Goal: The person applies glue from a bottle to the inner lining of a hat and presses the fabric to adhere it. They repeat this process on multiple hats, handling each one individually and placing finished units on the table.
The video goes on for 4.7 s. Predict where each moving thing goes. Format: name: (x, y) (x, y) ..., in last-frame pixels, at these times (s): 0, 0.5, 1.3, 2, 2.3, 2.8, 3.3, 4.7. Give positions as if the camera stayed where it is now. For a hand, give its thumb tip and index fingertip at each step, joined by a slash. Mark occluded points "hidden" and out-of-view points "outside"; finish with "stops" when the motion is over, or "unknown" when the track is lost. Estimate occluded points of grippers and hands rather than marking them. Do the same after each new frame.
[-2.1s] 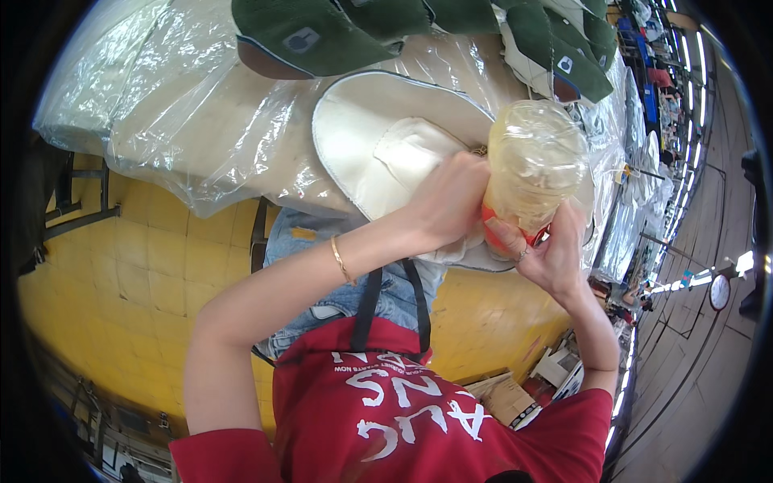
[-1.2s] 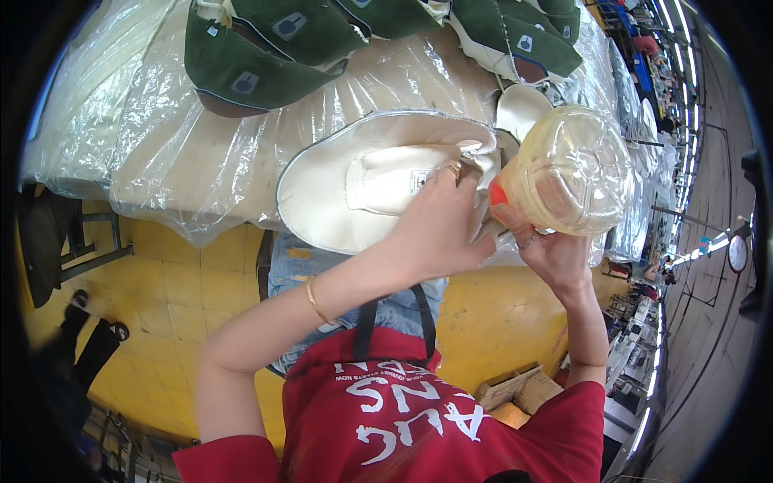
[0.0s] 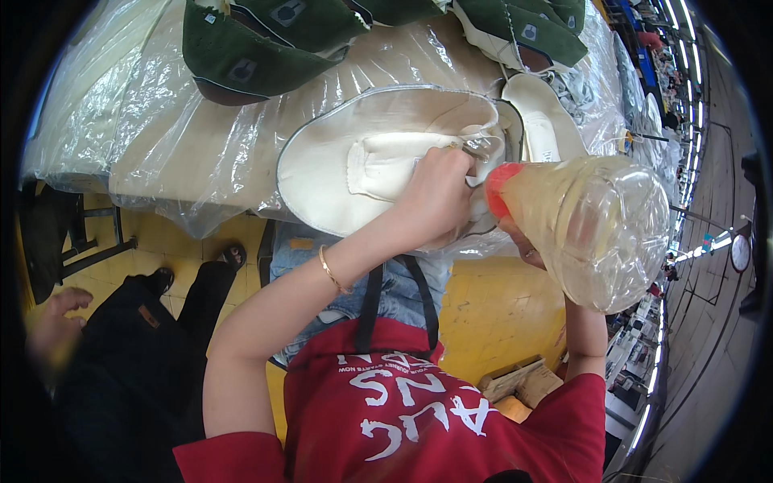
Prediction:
plastic glue bottle with red label: (574, 220) (619, 207) (502, 137) (494, 159) (489, 239) (488, 230) (544, 188) (515, 173)
green and cream shoe upper: (389, 163) (395, 162) (391, 165) (390, 175) (404, 170) (403, 175) (393, 170) (376, 169)
left hand: (464, 189)/(465, 183) (473, 185)/(466, 183) (478, 172)/(487, 160) (485, 187)/(473, 183) (475, 175)/(464, 177) (474, 183)/(466, 175) (474, 172)/(462, 176) (468, 198)/(475, 175)
right hand: (519, 230)/(524, 183) (646, 239)/(628, 155) (481, 181)/(510, 122) (497, 205)/(507, 164) (508, 213)/(492, 218) (510, 204)/(501, 191) (521, 207)/(534, 170) (474, 218)/(500, 176)

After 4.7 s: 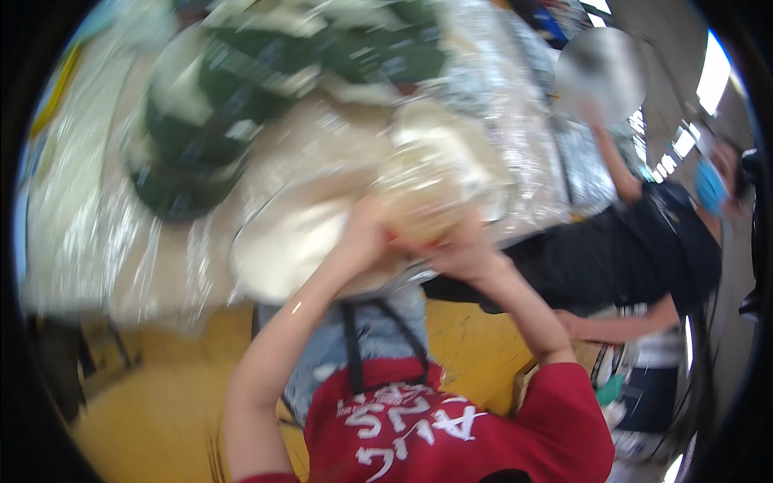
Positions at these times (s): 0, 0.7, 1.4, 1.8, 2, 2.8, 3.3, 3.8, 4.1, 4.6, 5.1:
plastic glue bottle with red label: (419, 196) (504, 240) (502, 212) (500, 201) (509, 199) (513, 203) (514, 203) (511, 202) (513, 202) stops
green and cream shoe upper: (316, 235) (321, 223) (312, 221) (317, 223) (310, 223) (317, 215) (315, 215) (313, 214) (306, 215) (316, 214) (310, 211)
left hand: (402, 229)/(401, 208) (387, 224)/(371, 235) (365, 230)/(348, 235) (362, 230)/(350, 240) (354, 229)/(343, 236) (352, 212)/(340, 221) (351, 213)/(340, 221) stops
right hand: (400, 247)/(407, 204) (507, 215)/(475, 216) (508, 198)/(507, 194) (502, 191)/(506, 191) (512, 199)/(512, 202) (499, 230)/(505, 215) (503, 226)/(507, 214) (497, 226)/(509, 212) (498, 223)/(512, 212) stops

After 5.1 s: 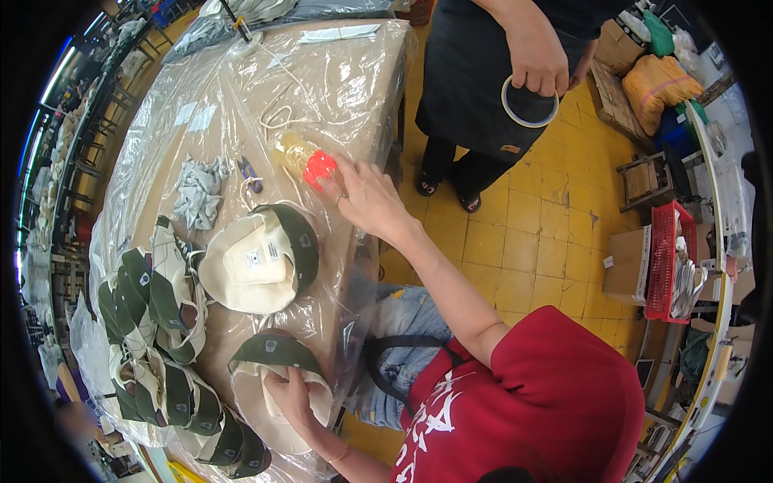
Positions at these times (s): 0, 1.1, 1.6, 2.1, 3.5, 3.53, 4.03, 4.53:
green and cream shoe upper: (280, 389) (276, 400) (272, 399) (273, 389) (299, 379) (300, 378) (309, 367) (312, 360)
left hand: (291, 357)/(296, 358) (284, 375)/(275, 376) (281, 368)/(273, 373) (283, 359)/(288, 363) (301, 345)/(304, 343) (301, 344)/(304, 342) (303, 343)/(305, 339) (301, 336)/(305, 332)
right hand: (336, 187)/(341, 155) (521, 188)/(526, 176) (460, 297)/(465, 297) (453, 296)/(458, 293) (280, 335)/(251, 318) (279, 330)/(250, 314) (285, 312)/(255, 294) (268, 318)/(250, 276)

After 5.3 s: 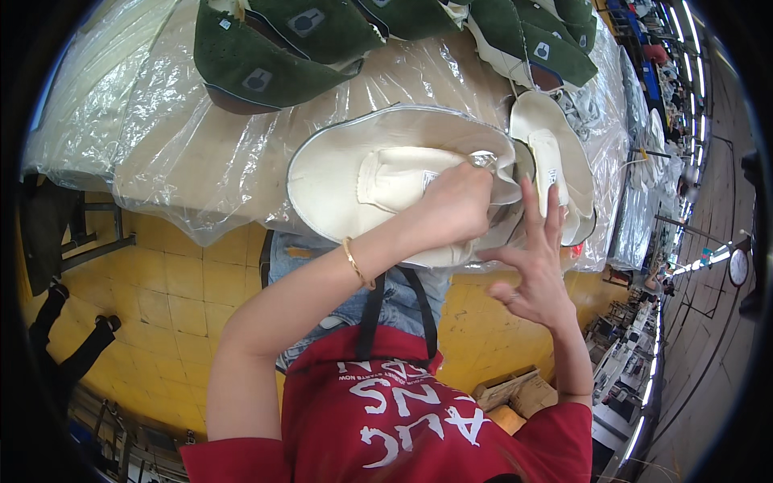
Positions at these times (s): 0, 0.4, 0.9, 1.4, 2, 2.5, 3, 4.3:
green and cream shoe upper: (408, 184) (411, 178) (410, 182) (400, 175) (392, 173) (393, 170) (387, 161) (386, 202)
green and cream shoe upper: (552, 163) (552, 163) (552, 163) (552, 163) (552, 163) (552, 163) (552, 163) (537, 207)
left hand: (475, 211)/(469, 203) (482, 205)/(473, 199) (477, 212)/(473, 203) (478, 205)/(476, 189) (475, 210)/(465, 201) (460, 204)/(457, 190) (314, 261)/(315, 260) (300, 206)/(325, 194)
right hand: (479, 287)/(495, 250) (509, 223)/(535, 164) (500, 281)/(513, 238) (536, 181)/(521, 127) (600, 118)/(606, 101) (554, 90)/(562, 83) (558, 95)/(557, 90) (575, 182)/(578, 149)

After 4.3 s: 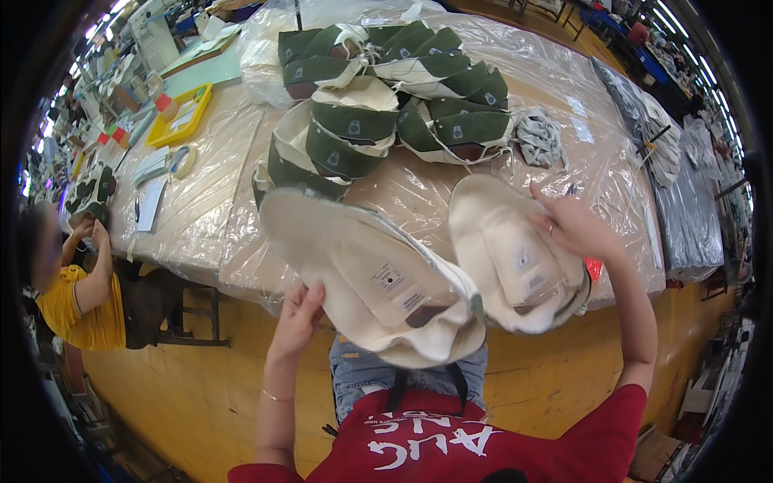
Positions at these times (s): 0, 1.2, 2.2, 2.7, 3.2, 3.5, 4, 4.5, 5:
green and cream shoe upper: (377, 280) (193, 237) (201, 183) stops
green and cream shoe upper: (517, 256) (184, 176) (198, 144) stops
green and cream shoe upper: (261, 187) (261, 187) (261, 187) (286, 264) (385, 315) (372, 277) (517, 229) (511, 239) (507, 239)
green and cream shoe upper: (296, 173) (296, 173) (296, 173) (317, 206) (370, 244) (502, 236) (394, 179) (355, 255) (345, 260)
left hand: (315, 281)/(335, 278) (170, 151)/(179, 145) (264, 154)/(260, 160) (275, 234)/(273, 217) (405, 333)/(380, 298) (351, 325)/(340, 288) (500, 282)/(479, 250) (355, 319)/(364, 294) (375, 275)/(374, 259)
right hand: (535, 218)/(535, 190) (454, 246)/(446, 213) (350, 207)/(350, 169) (362, 160)/(363, 113) (398, 298)/(415, 206) (622, 222)/(625, 168) (385, 329)/(339, 358) (534, 301)/(581, 289) (549, 293)/(583, 247)

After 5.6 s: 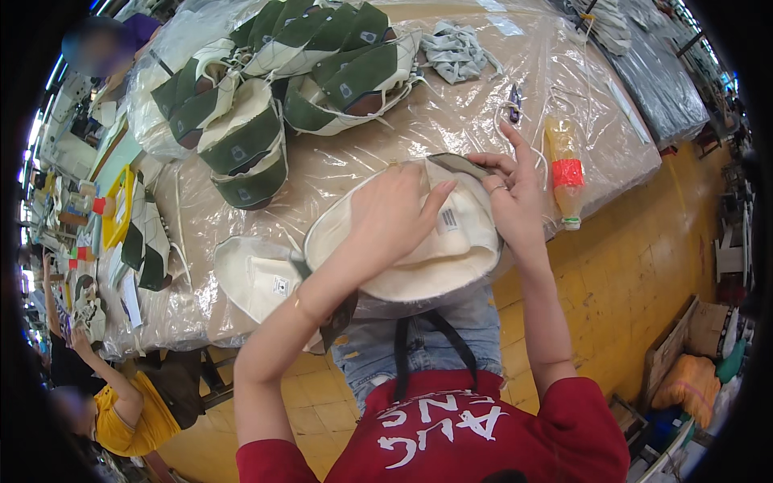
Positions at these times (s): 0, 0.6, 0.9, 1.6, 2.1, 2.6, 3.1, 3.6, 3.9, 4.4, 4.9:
green and cream shoe upper: (405, 232) (414, 218) (411, 217) (407, 217) (400, 205) (396, 209) (396, 210) (382, 218) (377, 216) (377, 209) (371, 193)
left hand: (449, 185)/(418, 181) (450, 186)/(432, 198) (449, 188)/(436, 197) (436, 181)/(428, 189) (443, 164)/(421, 177) (438, 179)/(421, 189) (430, 192)/(412, 197) (437, 205)/(430, 198) (436, 203)/(429, 195) (423, 186)/(428, 178) (409, 163)/(402, 167)
right hand: (490, 183)/(503, 126) (506, 183)/(528, 131) (504, 187)/(528, 138) (493, 192)/(500, 147) (483, 166)/(480, 123) (484, 173)/(490, 133) (484, 184)/(485, 143) (467, 205)/(454, 171) (465, 197)/(454, 170) (449, 172)/(446, 161) (443, 167)/(446, 156)

